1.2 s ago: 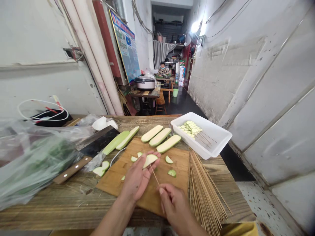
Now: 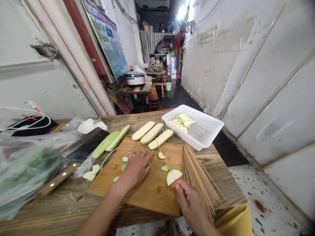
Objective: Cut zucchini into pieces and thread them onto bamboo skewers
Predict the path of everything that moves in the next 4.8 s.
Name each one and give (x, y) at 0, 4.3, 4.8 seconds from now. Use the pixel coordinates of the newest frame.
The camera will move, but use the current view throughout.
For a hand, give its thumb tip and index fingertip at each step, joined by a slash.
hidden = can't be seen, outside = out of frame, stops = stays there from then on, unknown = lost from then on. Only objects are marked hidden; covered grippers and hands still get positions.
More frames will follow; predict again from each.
left hand: (148, 164)/(154, 153) (131, 150)/(136, 148) (133, 150)/(139, 149)

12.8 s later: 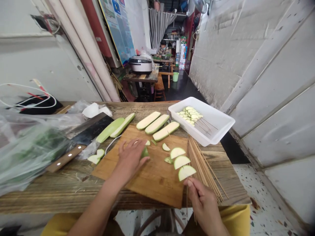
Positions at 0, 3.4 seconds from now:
left hand: (148, 156)/(149, 143) (127, 143)/(137, 138)

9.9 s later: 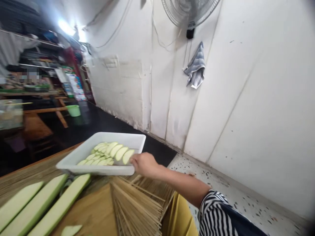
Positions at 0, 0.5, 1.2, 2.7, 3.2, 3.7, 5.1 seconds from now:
bamboo skewer: (122, 153) (108, 154) outside hidden outside outside outside
half-moon zucchini slice: (128, 156) (113, 155) outside hidden outside outside outside
half-moon zucchini slice: (121, 153) (107, 154) outside hidden outside outside outside
half-moon zucchini slice: (116, 150) (101, 152) outside hidden outside outside outside
half-moon zucchini slice: (111, 147) (96, 152) outside outside outside outside outside
right hand: (130, 164)/(130, 163) (112, 159)/(112, 155) outside unknown

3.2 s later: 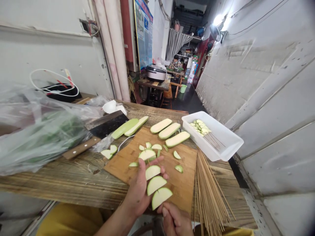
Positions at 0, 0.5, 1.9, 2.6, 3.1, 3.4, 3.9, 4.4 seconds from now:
bamboo skewer: (156, 184) (155, 185) (155, 188) (156, 182) (156, 177) (155, 177) (155, 177) (159, 173)
half-moon zucchini slice: (161, 197) (160, 199) (161, 202) (162, 198) (162, 190) (160, 188) (162, 186) (163, 181)
half-moon zucchini slice: (156, 184) (155, 185) (155, 189) (156, 180) (153, 169) (152, 170) (152, 170) (158, 169)
half-moon zucchini slice: (153, 172) (152, 173) (147, 170) (149, 165) (150, 160) (147, 161) (149, 160) (156, 159)
half-moon zucchini slice: (147, 155) (147, 156) (143, 161) (146, 157) (146, 150) (144, 151) (146, 151) (153, 151)
left hand: (144, 158)/(162, 157) (143, 159)/(160, 156) (133, 161)/(155, 158) (144, 167)/(163, 163) (149, 174)/(171, 170) (148, 171)/(167, 168) (153, 174)/(168, 176) (149, 169)/(164, 166)
right hand: (163, 209)/(157, 219) (162, 212)/(156, 221) (164, 214)/(158, 224) (164, 210)/(157, 224) (164, 202)/(159, 216) (163, 204)/(157, 217) (162, 204)/(159, 217) (167, 202)/(160, 211)

